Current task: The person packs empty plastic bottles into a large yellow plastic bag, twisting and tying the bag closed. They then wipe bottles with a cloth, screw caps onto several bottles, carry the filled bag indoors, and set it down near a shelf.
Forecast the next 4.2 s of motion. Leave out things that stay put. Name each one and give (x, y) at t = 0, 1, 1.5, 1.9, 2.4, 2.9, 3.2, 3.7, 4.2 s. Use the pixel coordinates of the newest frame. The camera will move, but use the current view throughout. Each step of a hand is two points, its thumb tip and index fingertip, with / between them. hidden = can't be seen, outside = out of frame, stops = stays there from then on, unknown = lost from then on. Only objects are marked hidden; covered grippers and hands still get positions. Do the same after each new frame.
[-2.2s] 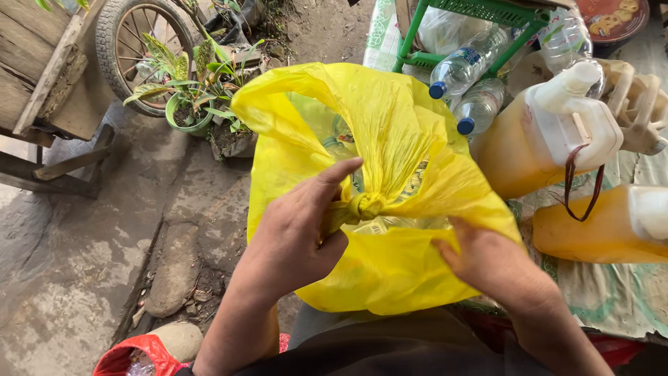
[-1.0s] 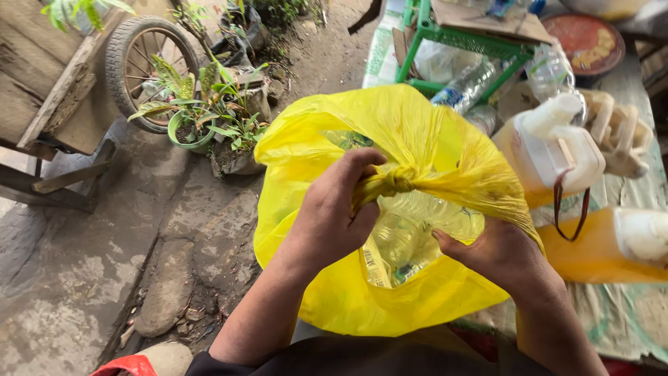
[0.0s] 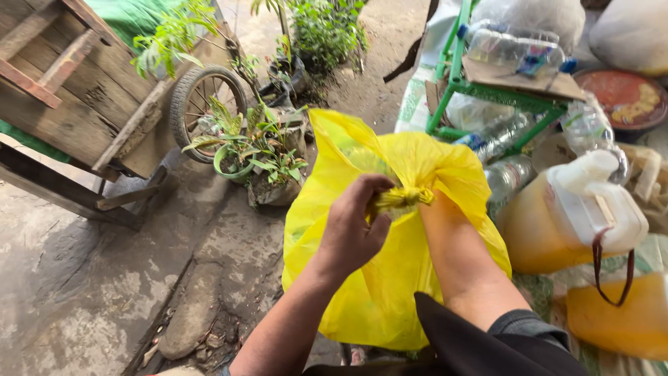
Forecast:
large yellow plastic bag: (388, 235) (389, 246) (392, 247) (400, 262) (411, 271) (400, 261) (405, 269) (414, 270) (399, 268)
large clear bottle with colorful label: hidden hidden (389, 179) (456, 234) (532, 261) outside outside (654, 311) (425, 252)
left hand: (383, 215)/(385, 185) (389, 213)/(390, 187) (391, 195)/(387, 176) (399, 191)/(401, 172) (440, 205)/(435, 191) (374, 180)/(371, 170) (383, 188)/(382, 178) (410, 203)/(406, 176) (400, 223)/(397, 194)
right hand: (380, 151)/(391, 136) (390, 175)/(404, 146) (403, 208)/(419, 163) (458, 264)/(478, 216) (511, 301)/(522, 226) outside outside (608, 291)/(579, 232) (440, 370)/(455, 363)

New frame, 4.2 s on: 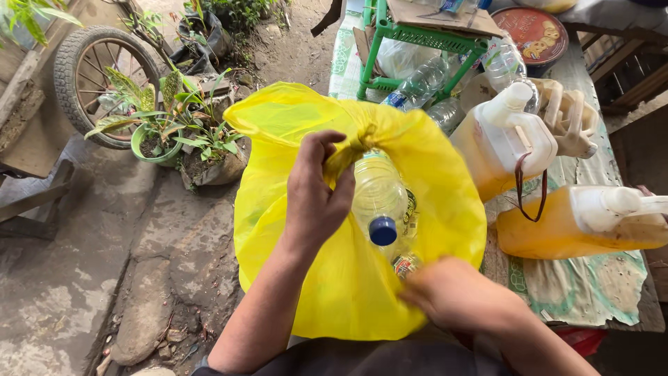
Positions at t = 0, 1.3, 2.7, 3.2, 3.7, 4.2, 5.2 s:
large yellow plastic bag: (355, 214) (353, 224) (331, 218) (328, 233) (328, 230) (336, 233) (329, 231)
large clear bottle with colorful label: (378, 193) (378, 193) hidden hidden (372, 231) (572, 77) (452, 115)
left hand: (349, 170)/(342, 139) (341, 225)/(355, 179) (229, 298)/(247, 259) (272, 287)/(287, 251) (272, 261)/(290, 218) (278, 243)/(295, 203) (295, 308)/(319, 262)
right hand: (404, 301)/(417, 292) (413, 304)/(378, 280) (320, 223)/(302, 200) (258, 248)/(247, 244) (423, 246)/(416, 220) (651, 108)/outside (333, 261)/(313, 247)

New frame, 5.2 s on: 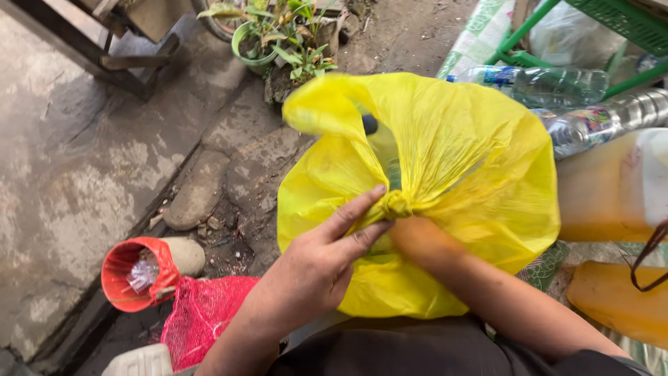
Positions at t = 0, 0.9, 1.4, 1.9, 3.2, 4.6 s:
large yellow plastic bag: (417, 193) (413, 184) (407, 181) (416, 178) (430, 191) (427, 178)
left hand: (345, 256)/(393, 221) (352, 249)/(406, 213) (351, 259)/(402, 219) (353, 214)/(400, 170) (384, 207)/(430, 153) (351, 266)/(399, 216)
right hand: (385, 226)/(370, 202) (324, 215)/(305, 188) (326, 212)/(309, 184) (426, 246)/(439, 172) unknown

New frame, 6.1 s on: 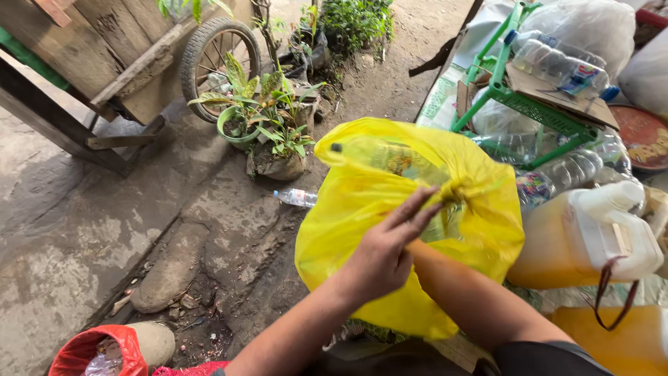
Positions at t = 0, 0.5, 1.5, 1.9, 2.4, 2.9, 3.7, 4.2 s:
large yellow plastic bag: (409, 225) (412, 237) (434, 220) (420, 213) (413, 204) (405, 204) (437, 215) (417, 211)
tall clear bottle with blue-green label: hidden (540, 282) (635, 150) (653, 142) stops
left hand: (398, 249)/(439, 204) (387, 228)/(428, 186) (379, 225)/(406, 189) (360, 211)/(375, 189) (354, 215)/(363, 197) (339, 207)/(344, 191) (415, 222)/(456, 194) (370, 262)/(415, 233)
right hand: (354, 240)/(345, 196) (614, 357)/(625, 278) (653, 158)/outside (652, 177)/(659, 160) (609, 173)/(595, 166) (601, 173)/(577, 164) (473, 271)/(470, 247) (392, 273)/(385, 252)

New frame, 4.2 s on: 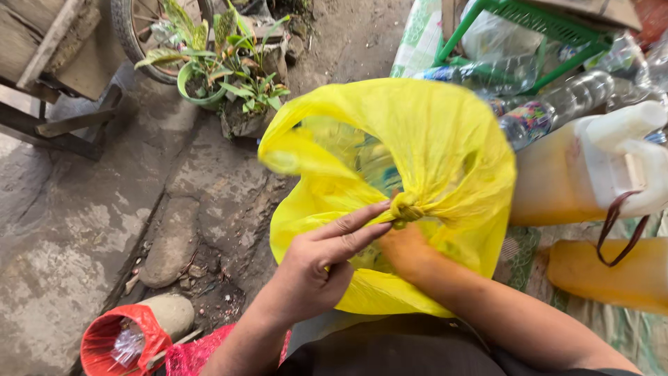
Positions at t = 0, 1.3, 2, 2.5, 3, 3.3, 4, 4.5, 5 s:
large yellow plastic bag: (391, 193) (395, 197) (383, 189) (374, 199) (398, 214) (403, 217) (398, 226) (400, 230) (403, 234)
clear bottle with blue-white label: hidden hidden hidden (387, 186) (617, 257) (575, 287) (488, 351) (531, 301) hidden
left hand: (341, 260)/(389, 225) (328, 247)/(369, 198) (322, 216)/(363, 178) (322, 205)/(365, 164) (333, 236)/(381, 206) (333, 270)/(385, 238) (359, 291)/(411, 271) (364, 285)/(416, 264) (386, 272)/(436, 244)
right hand: (382, 237)/(372, 214) (386, 221)/(365, 193) (317, 160)/(297, 132) (419, 240)/(422, 190) (597, 262)/(665, 224) (519, 258)/(545, 225) (446, 314)/(452, 290) (498, 328)/(520, 323) (496, 293)/(491, 282)

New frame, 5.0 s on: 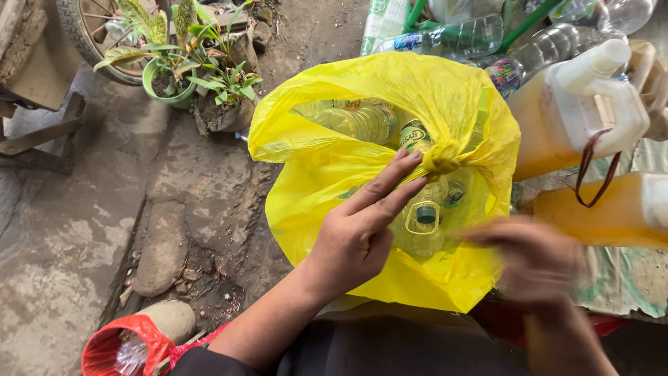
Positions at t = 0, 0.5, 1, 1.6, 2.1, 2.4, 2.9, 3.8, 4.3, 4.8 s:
large yellow plastic bag: (388, 180) (394, 174) (390, 175) (387, 176) (396, 175) (390, 168) (367, 177) (350, 177) (356, 170) (358, 180)
clear bottle with blue label and cap: hidden hidden (459, 184) outside (511, 218) (507, 211) stops
left hand: (376, 221)/(421, 182) (396, 205)/(447, 167) (399, 198)/(443, 181) (368, 178)/(415, 143) (360, 199)/(408, 153) (340, 189)/(389, 156) (320, 259)/(356, 260) (303, 285)/(330, 248) (349, 303)/(370, 280) (321, 246)/(357, 222)
right hand: (483, 234)/(478, 225) (460, 144)/(462, 129) (459, 200)/(466, 160) outside (497, 221)/(514, 210) (431, 207)/(415, 190) (369, 250)/(368, 227) (293, 273)/(276, 255) (367, 226)/(354, 199) (332, 251)/(319, 223)

